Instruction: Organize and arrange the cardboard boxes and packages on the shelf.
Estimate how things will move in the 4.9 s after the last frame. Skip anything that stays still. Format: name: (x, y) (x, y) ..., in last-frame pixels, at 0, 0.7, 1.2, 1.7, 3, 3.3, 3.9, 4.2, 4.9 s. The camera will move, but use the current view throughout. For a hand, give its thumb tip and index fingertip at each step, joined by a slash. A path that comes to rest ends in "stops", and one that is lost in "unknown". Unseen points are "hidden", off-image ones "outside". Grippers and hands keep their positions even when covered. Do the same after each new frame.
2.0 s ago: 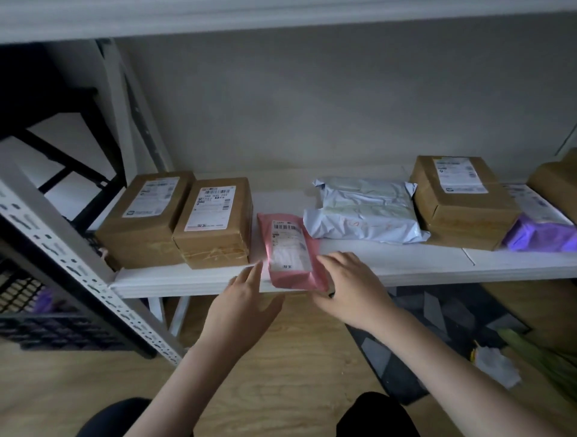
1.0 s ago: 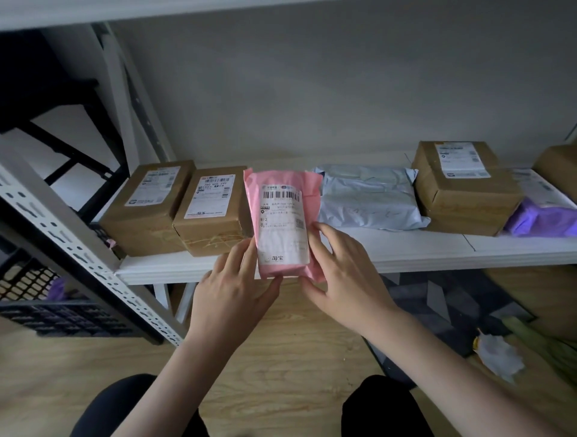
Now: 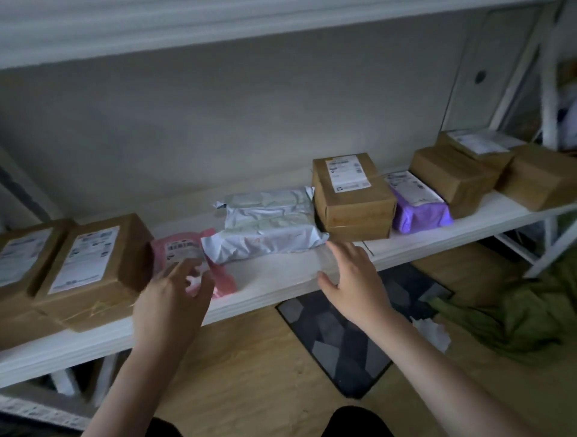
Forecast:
white mailer bag with overdue label: (266, 223) (270, 220) (271, 228) (279, 200) (196, 235) (221, 234) (276, 244) (269, 240) (244, 230)
left hand: (205, 275)/(199, 265) (224, 245)/(219, 235) (243, 279)/(237, 271) (289, 271)/(277, 269) (132, 245)/(120, 239) (177, 259)/(168, 245) (244, 295)/(223, 288) (255, 277)/(226, 269) (226, 286)/(204, 277)
right hand: (319, 272)/(328, 242) (317, 251)/(329, 255) (318, 255)/(330, 260) (311, 206)/(309, 179) (266, 258)/(263, 242) (268, 258)/(265, 252) (321, 235)/(336, 255) (296, 266)/(309, 247) (284, 261)/(292, 230)

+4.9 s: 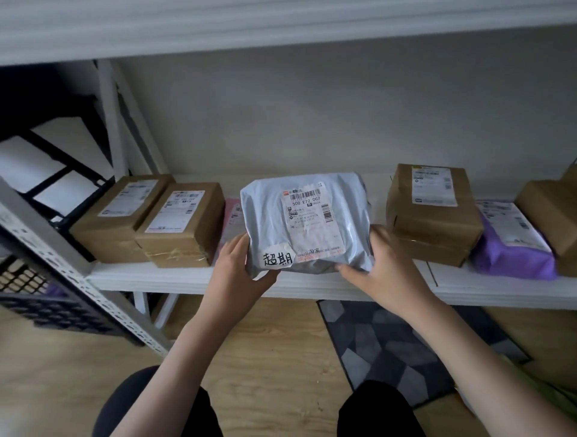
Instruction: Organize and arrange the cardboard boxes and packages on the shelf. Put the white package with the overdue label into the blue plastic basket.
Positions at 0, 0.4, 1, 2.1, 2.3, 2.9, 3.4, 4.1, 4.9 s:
white mailer bag with overdue label: (307, 223) (265, 233) outside hidden hidden outside outside outside outside
left hand: (277, 270)/(260, 256) (234, 285)/(217, 268) outside unknown
right hand: (337, 264)/(353, 236) (295, 272)/(309, 242) outside unknown

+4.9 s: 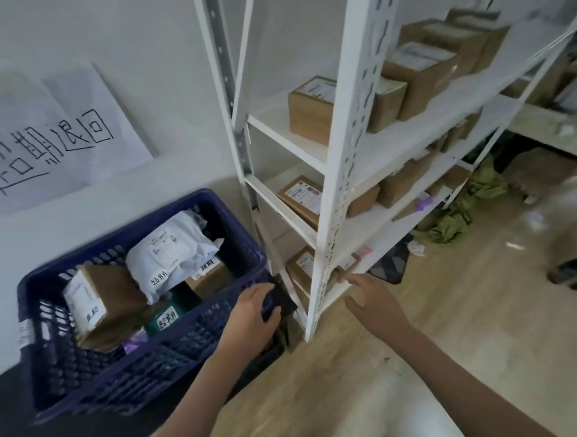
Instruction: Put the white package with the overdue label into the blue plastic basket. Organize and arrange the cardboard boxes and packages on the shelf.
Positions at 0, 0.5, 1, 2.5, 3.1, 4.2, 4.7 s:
large cardboard box with yellow-marked label: (406, 208) (406, 208) (406, 208) (411, 210) (413, 204) (374, 226) (374, 226)
left hand: (279, 306)/(273, 282) (392, 278)/(380, 257) (458, 227)/(446, 218) (419, 225)/(409, 220) (428, 226)/(418, 215) (395, 243)/(383, 243) (433, 205)/(413, 202)
right hand: (345, 297)/(342, 279) (452, 276)/(446, 259) (513, 211)/(505, 201) (426, 219)/(422, 206) (433, 221)/(429, 205) (412, 221)/(402, 208) (437, 205)/(433, 200)

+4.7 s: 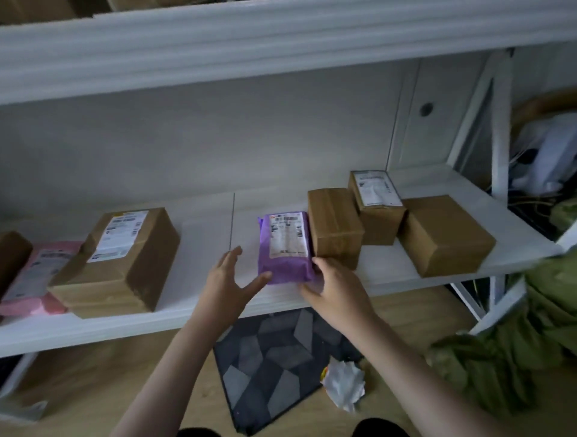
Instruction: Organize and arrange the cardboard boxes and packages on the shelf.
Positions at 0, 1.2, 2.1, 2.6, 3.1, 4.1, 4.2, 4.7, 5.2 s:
purple mailer bag: (285, 247) (263, 246) (224, 254) stops
small cardboard box with red-marked label: (334, 226) (334, 226) (334, 226) (349, 223) (321, 230) (328, 200) (331, 204) (301, 241) (297, 236)
left hand: (271, 276)/(242, 249) (267, 292)/(247, 256) (297, 263)/(293, 239) (347, 258)/(336, 237) (309, 275)/(301, 265) (310, 254)/(298, 220) (312, 256)/(300, 223) (284, 280)/(275, 254) (290, 297)/(278, 280)
right hand: (296, 283)/(303, 267) (272, 288)/(285, 252) (348, 247)/(365, 234) (354, 257)/(362, 238) (335, 251)/(337, 224) (344, 243)/(355, 209) (345, 246)/(356, 212) (310, 266)/(314, 231) (365, 280)/(359, 252)

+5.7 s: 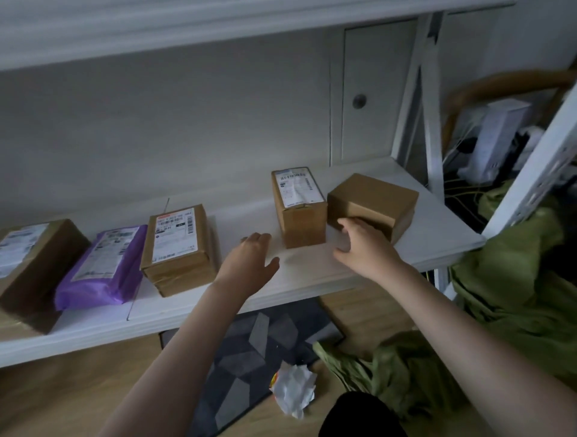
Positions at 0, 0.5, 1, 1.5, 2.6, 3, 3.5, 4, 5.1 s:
small cardboard box with wrinkled blue-marked label: (299, 206) (295, 229) (290, 223) (244, 210) (225, 241) stops
left hand: (279, 255)/(270, 239) (289, 285)/(281, 256) (290, 266)/(273, 229) (240, 272)/(221, 228) (246, 298)/(239, 287) (340, 269)/(330, 258) (373, 255)/(352, 237) (371, 249)/(337, 227) (376, 246)/(356, 238)
right hand: (332, 247)/(339, 217) (321, 270)/(324, 249) (297, 261)/(302, 213) (260, 266)/(265, 212) (345, 273)/(346, 248) (418, 258)/(418, 241) (416, 241)/(425, 205) (413, 226)/(413, 193) (400, 236)/(401, 220)

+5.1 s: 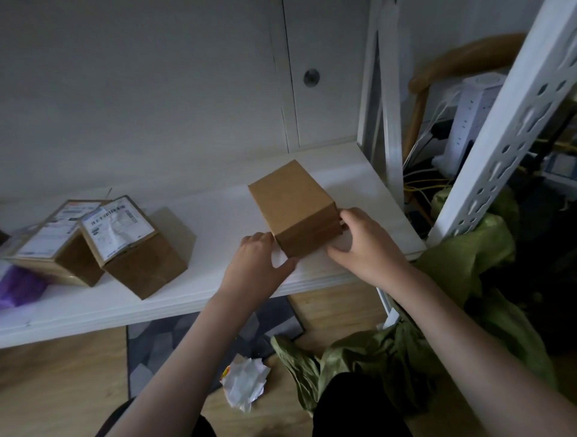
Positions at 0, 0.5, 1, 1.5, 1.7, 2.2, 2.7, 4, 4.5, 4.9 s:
cardboard box with overdue sticker: (296, 208) (267, 216) (242, 222) (206, 209) (227, 196) (225, 200) (262, 213) (225, 222) (54, 262) outside
left hand: (296, 254)/(280, 243) (253, 259)/(234, 213) (228, 252)/(211, 214) (224, 267)/(210, 247) (241, 261)/(230, 234) (237, 244)/(218, 217) (276, 268)/(260, 234) (227, 267)/(204, 224) (83, 330)/(16, 273) outside
right hand: (323, 244)/(328, 225) (287, 230)/(287, 193) (273, 239)/(276, 211) (251, 248)/(254, 215) (252, 254)/(251, 231) (265, 213)/(275, 185) (287, 249)/(290, 220) (242, 257)/(247, 212) (124, 314)/(119, 236) outside

